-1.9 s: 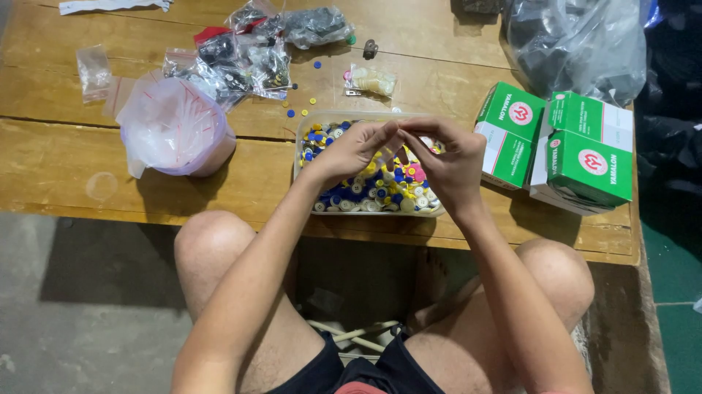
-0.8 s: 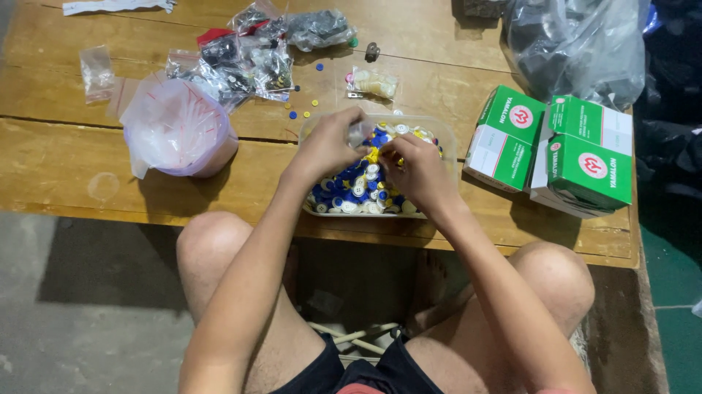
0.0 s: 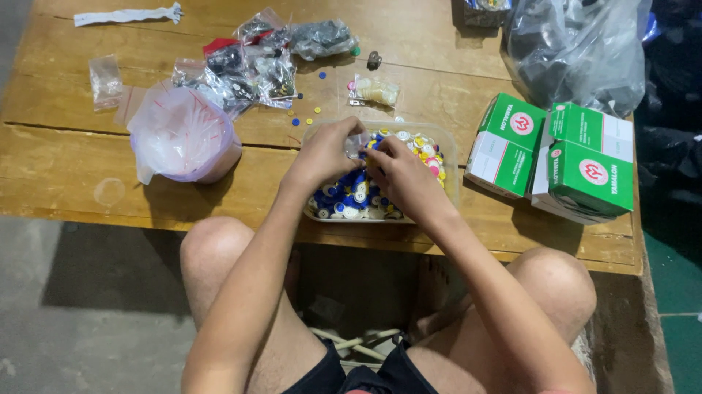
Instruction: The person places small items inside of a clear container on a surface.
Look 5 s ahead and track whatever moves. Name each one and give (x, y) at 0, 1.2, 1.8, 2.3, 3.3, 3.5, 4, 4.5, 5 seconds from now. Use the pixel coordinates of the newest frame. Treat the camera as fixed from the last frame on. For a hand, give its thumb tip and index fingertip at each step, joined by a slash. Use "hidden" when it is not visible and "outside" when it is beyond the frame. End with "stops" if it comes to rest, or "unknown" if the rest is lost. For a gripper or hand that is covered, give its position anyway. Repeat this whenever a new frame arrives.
small clear zip bag of yellow buttons: (355, 144) (357, 131) (358, 126) (356, 121) (356, 120) (356, 120) (357, 118) (378, 148) (387, 160)
bunch of yellow buttons: hidden (394, 150) (402, 142) (401, 139) (398, 133) (398, 133) (402, 129) (419, 131) (403, 158)
left hand: (363, 168)/(362, 135) (384, 150)/(379, 131) (395, 137)/(383, 122) (397, 132)/(385, 112) (396, 127)/(390, 107) (396, 126)/(391, 106) (393, 121)/(390, 107) (411, 165)/(395, 151) (409, 186)/(399, 160)
right hand: (373, 170)/(364, 152) (390, 154)/(389, 143) (392, 148)/(394, 138) (399, 143)/(395, 137) (399, 139)/(392, 132) (398, 138)/(392, 129) (402, 135)/(397, 126) (416, 136)/(414, 128) (400, 166)/(395, 150)

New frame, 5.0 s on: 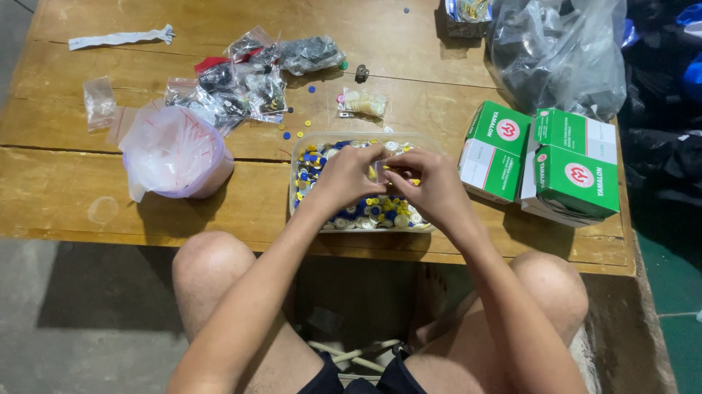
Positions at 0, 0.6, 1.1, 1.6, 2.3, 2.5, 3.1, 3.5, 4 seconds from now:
small clear zip bag of yellow buttons: (375, 171) (378, 169) (378, 164) (377, 155) (342, 134) (347, 146) (347, 156) stops
left hand: (398, 195)/(387, 170) (403, 190)/(391, 162) (396, 188)/(395, 147) (398, 176)/(386, 147) (352, 117)/(352, 118) (365, 156)/(362, 140) (356, 180)/(353, 160) (342, 177)/(343, 150) (350, 168)/(349, 153)
right hand: (388, 176)/(382, 161) (407, 167)/(386, 142) (396, 167)/(390, 141) (403, 150)/(400, 136) (380, 174)/(369, 168) (385, 189)/(379, 168) (377, 179)/(372, 170) (368, 175)/(362, 159) (359, 175)/(357, 160)

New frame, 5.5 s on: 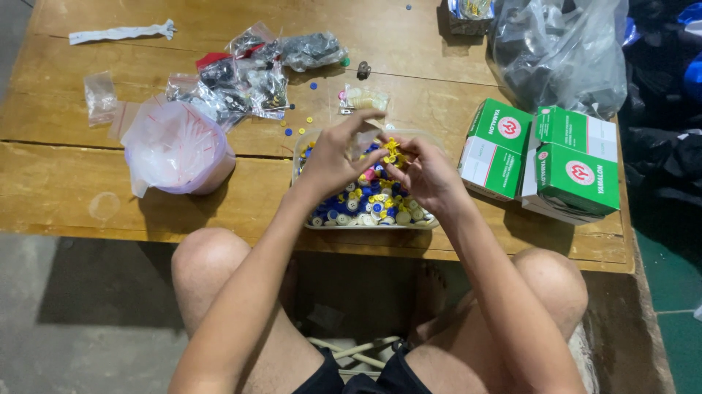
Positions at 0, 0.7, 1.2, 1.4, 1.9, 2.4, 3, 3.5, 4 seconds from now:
small clear zip bag of yellow buttons: (363, 140) (376, 157) (374, 152) (367, 149) (352, 139) (371, 159) (377, 165) stops
bunch of yellow buttons: (392, 152) (395, 151) (395, 153) (393, 152) (403, 152) (405, 159) (399, 162) (397, 156) (396, 152)
left hand: (386, 154)/(389, 116) (384, 162)/(402, 131) (388, 157)/(401, 131) (387, 153)/(397, 129) (380, 146)/(368, 120) (392, 181)/(378, 148) (396, 182)/(378, 153) (397, 176)/(378, 148) (394, 173)/(379, 148)
right hand: (400, 143)/(387, 136) (399, 145)/(392, 141) (397, 144)/(392, 139) (398, 146)/(389, 138) (413, 138)/(395, 136) (413, 167)/(390, 150) (405, 168)/(383, 153) (404, 160)/(386, 143) (394, 161)/(397, 137)

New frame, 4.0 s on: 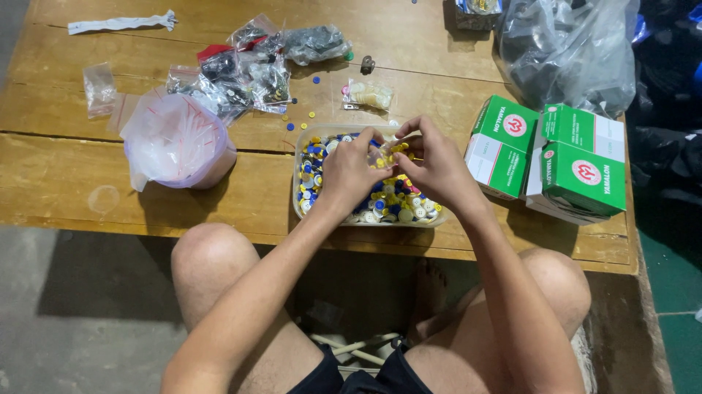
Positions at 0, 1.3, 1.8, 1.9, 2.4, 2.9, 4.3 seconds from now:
small clear zip bag of yellow buttons: (380, 158) (380, 158) (384, 155) (383, 154) (347, 147) (352, 135) (355, 133)
left hand: (396, 171)/(381, 146) (399, 169)/(382, 139) (403, 166)/(385, 138) (409, 163)/(385, 139) (322, 97)/(342, 113) (356, 119)/(341, 107) (366, 116)/(369, 116)
right hand: (396, 159)/(400, 135) (402, 155)/(398, 134) (405, 162)/(397, 131) (403, 151)/(397, 126) (383, 176)/(379, 159) (397, 182)/(391, 170) (369, 206)/(361, 201)

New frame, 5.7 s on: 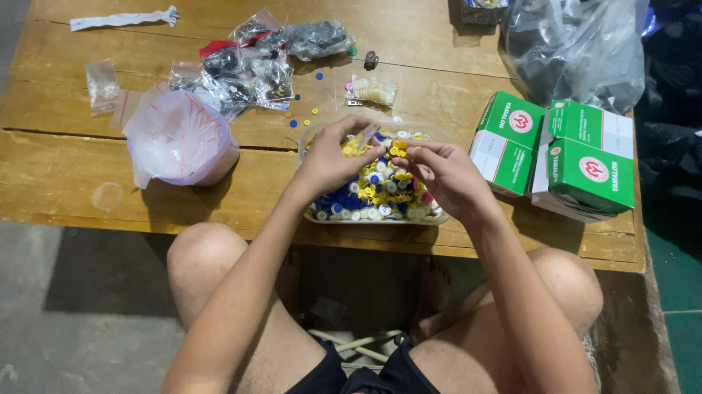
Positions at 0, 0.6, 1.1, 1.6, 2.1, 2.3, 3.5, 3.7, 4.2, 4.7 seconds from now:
small clear zip bag of yellow buttons: (359, 142) (358, 135) (382, 157) (387, 164) (389, 159) (388, 157) (352, 138) (353, 139) stops
left hand: (380, 152)/(378, 122) (389, 144)/(386, 107) (394, 173)/(394, 145) (397, 181)/(396, 153) (401, 178)/(396, 148) (405, 172)/(398, 144) (337, 102)/(364, 97) (340, 101)/(368, 99) (347, 101)/(369, 104) (350, 102)/(372, 105)
right hand: (408, 151)/(399, 143) (397, 158)/(390, 151) (419, 160)/(404, 144) (411, 158)/(399, 138) (422, 154)/(401, 127) (411, 155)/(393, 129) (399, 177)/(399, 167) (396, 208)/(392, 191) (397, 194)/(389, 187) (396, 212)/(372, 196)

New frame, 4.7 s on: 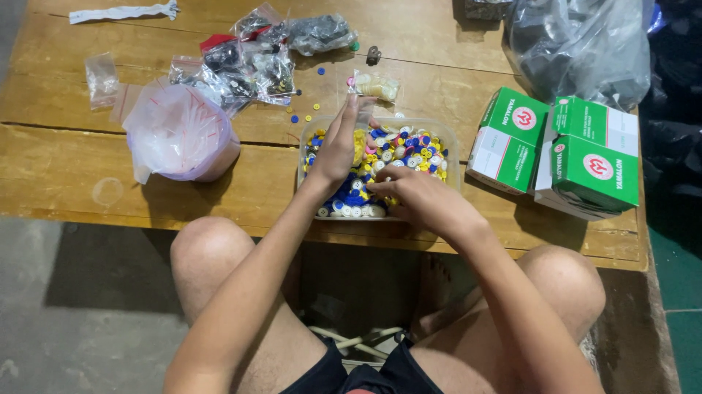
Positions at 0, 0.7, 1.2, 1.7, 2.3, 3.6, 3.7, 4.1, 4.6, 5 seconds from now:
small clear zip bag of yellow buttons: (359, 138) (371, 136) (371, 141) (385, 151) (380, 146) (391, 160) (392, 158) (392, 159) (391, 156) (373, 148)
bunch of yellow buttons: hidden (402, 152) (403, 149) (409, 145) (417, 137) (411, 142) (411, 143) hidden hidden hidden
left hand: (351, 97)/(374, 101) (396, 135)/(393, 114) (397, 150)/(399, 114) (409, 169)/(414, 122) (416, 154)/(417, 119) (410, 177)/(393, 150) (412, 175)/(394, 150) (410, 176)/(395, 150) (414, 167)/(403, 145) (381, 111)/(391, 113)
right hand: (397, 209)/(373, 193) (393, 160)/(392, 150) (413, 163)/(398, 147) (413, 158)/(400, 138) (421, 154)/(409, 131) (420, 157)/(405, 143) (421, 159)/(407, 143) (416, 151)/(398, 139) (408, 139)/(399, 116) (418, 143)/(413, 133)

